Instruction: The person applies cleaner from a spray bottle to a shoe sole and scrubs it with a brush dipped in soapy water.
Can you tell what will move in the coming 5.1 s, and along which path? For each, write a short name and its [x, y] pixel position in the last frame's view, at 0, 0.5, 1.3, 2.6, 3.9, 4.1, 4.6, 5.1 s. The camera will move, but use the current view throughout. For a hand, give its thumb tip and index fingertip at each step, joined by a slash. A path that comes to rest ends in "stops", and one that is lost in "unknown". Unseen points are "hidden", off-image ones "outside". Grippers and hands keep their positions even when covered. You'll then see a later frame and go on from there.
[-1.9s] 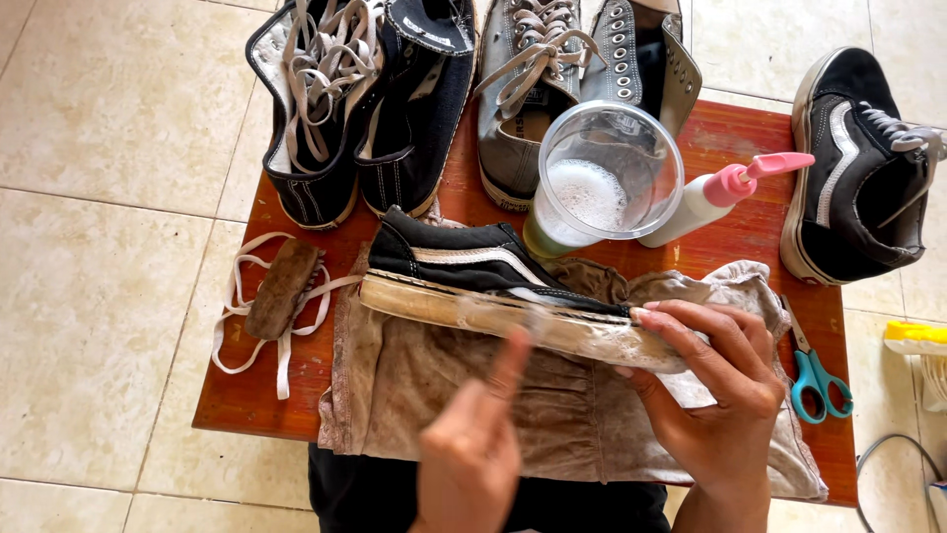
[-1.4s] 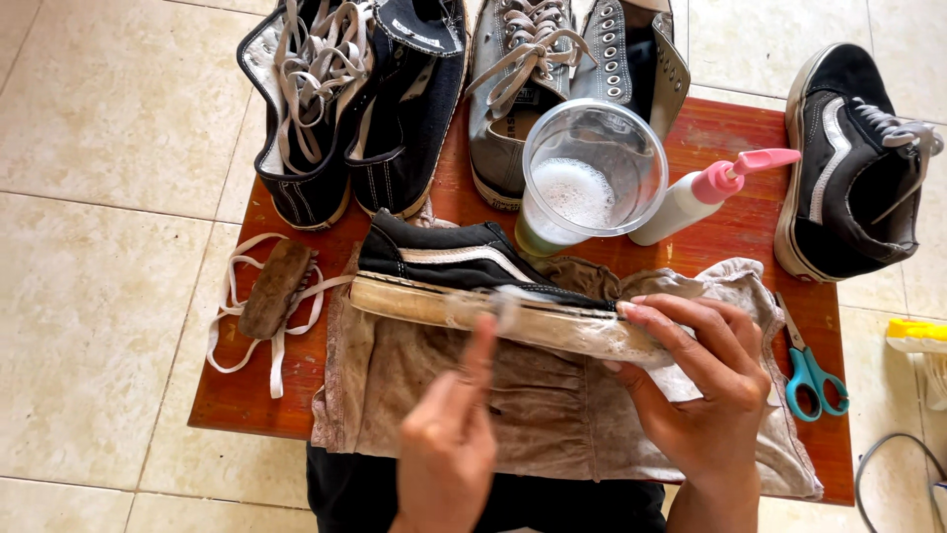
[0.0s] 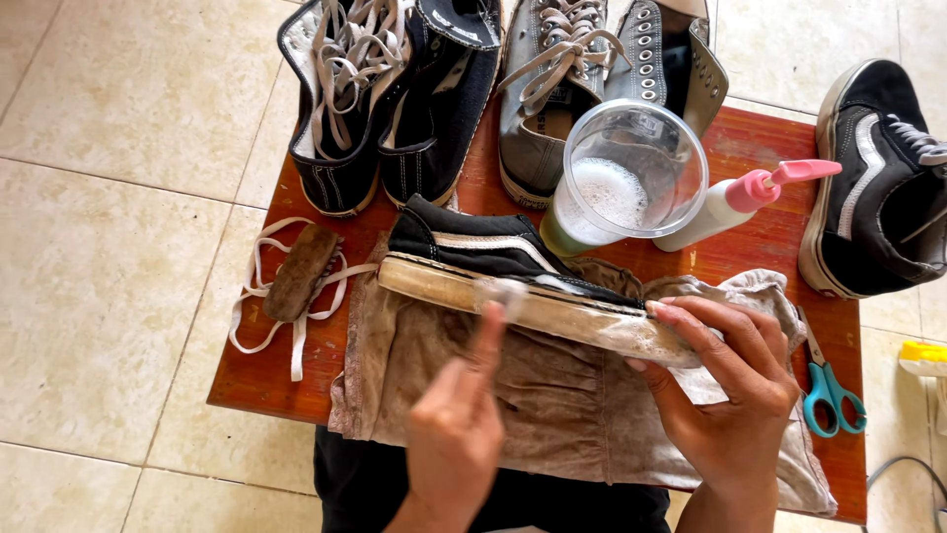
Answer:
black sneaker with white stripe: [525, 287] [525, 288] [525, 289] [558, 299] stops
toothbrush: [500, 308] [483, 307] [595, 342] [535, 314] [537, 326] [617, 342] [632, 360] [636, 368]
left hand: [478, 370]/[487, 317] [462, 375]/[469, 320] [560, 408]/[584, 357] [507, 392]/[530, 331] [507, 395]/[525, 333] [575, 421]/[612, 357] [589, 430]/[623, 375] [586, 434]/[629, 381]
right hand: [637, 344]/[657, 312] [638, 346]/[658, 314] [639, 348]/[661, 311] [673, 367]/[677, 323] stops

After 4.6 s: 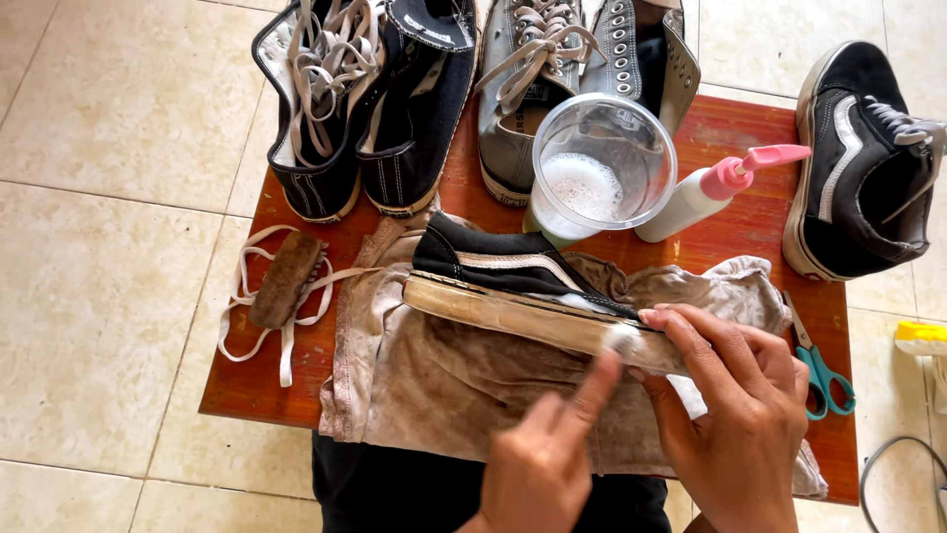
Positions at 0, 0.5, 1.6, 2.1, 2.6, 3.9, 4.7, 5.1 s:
toothbrush: [614, 351] [619, 359] [581, 344] [564, 339] [544, 328] [608, 352] [533, 315] [481, 313]
left hand: [575, 423]/[605, 366] [572, 427]/[610, 372] [546, 413]/[573, 357] [527, 406]/[552, 352] [508, 403]/[531, 339] [568, 417]/[601, 363] [507, 389]/[523, 335] [475, 365]/[467, 315]

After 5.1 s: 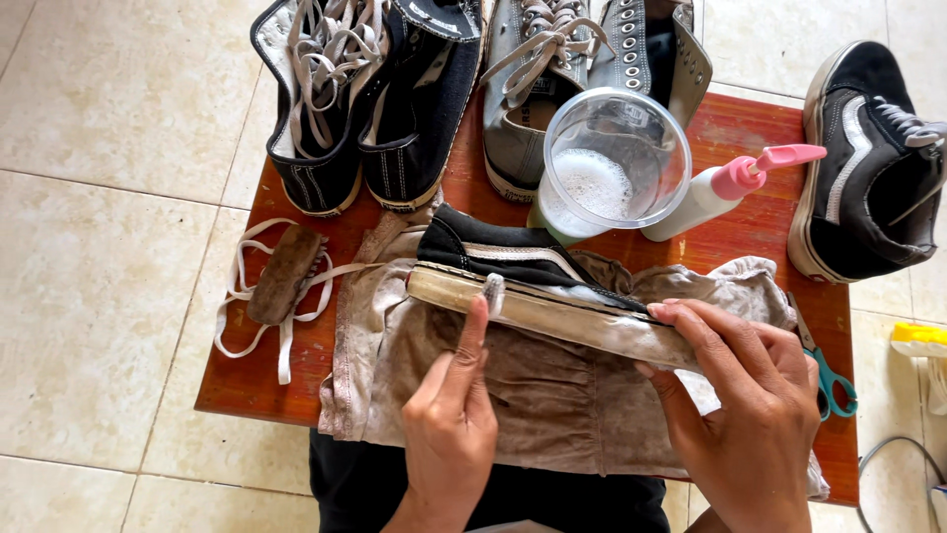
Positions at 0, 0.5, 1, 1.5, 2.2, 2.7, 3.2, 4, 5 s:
black sneaker with white stripe: [545, 290] [545, 289] [546, 290] [544, 294] [579, 310] [481, 256] [585, 320] [541, 287] [545, 289]
toothbrush: [487, 308] [493, 303] [509, 302] [525, 331] [587, 128] [593, 162] [598, 177] [553, 352] [463, 308]
left hand: [480, 361]/[474, 310] [474, 373]/[479, 316] [485, 373]/[502, 317] [522, 399]/[512, 331] [589, 149]/[545, 180] [650, 213]/[632, 228] [521, 210]/[525, 272] [501, 392]/[543, 350] [443, 363]/[452, 321]
right hand: [654, 352]/[658, 309] [652, 351]/[657, 309] [653, 350]/[659, 309] [658, 354]/[659, 310] [660, 351]/[660, 307] [663, 357]/[675, 345] [661, 350]/[659, 307] stops

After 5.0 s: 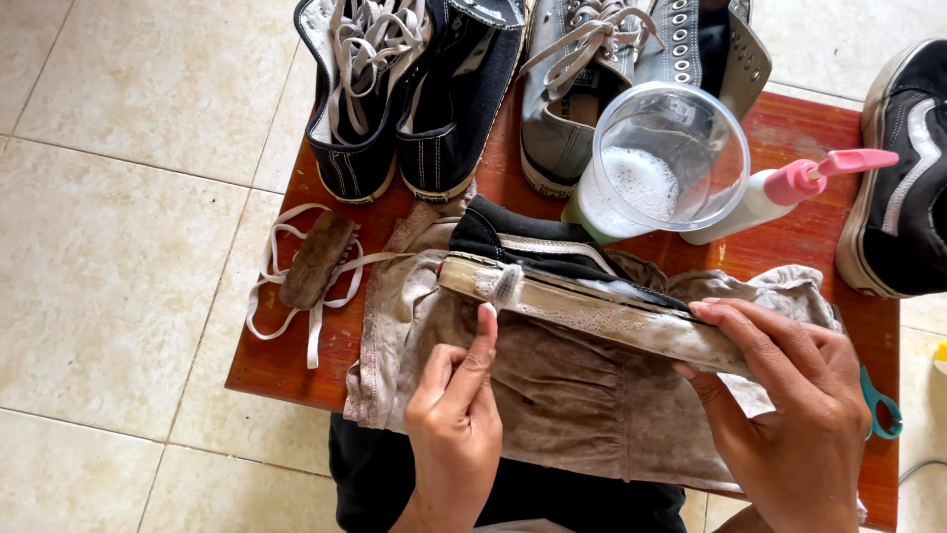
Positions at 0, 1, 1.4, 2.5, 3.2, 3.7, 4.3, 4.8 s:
toothbrush: [496, 303] [504, 296] [503, 296] [630, 341] [498, 306] [492, 302] [564, 324] [594, 341]
left hand: [472, 357]/[485, 316] [486, 364]/[492, 314] [486, 361]/[501, 313] [586, 413]/[618, 353] [477, 366]/[483, 322] [472, 357]/[482, 316] [533, 391]/[554, 338] [556, 407]/[584, 354]

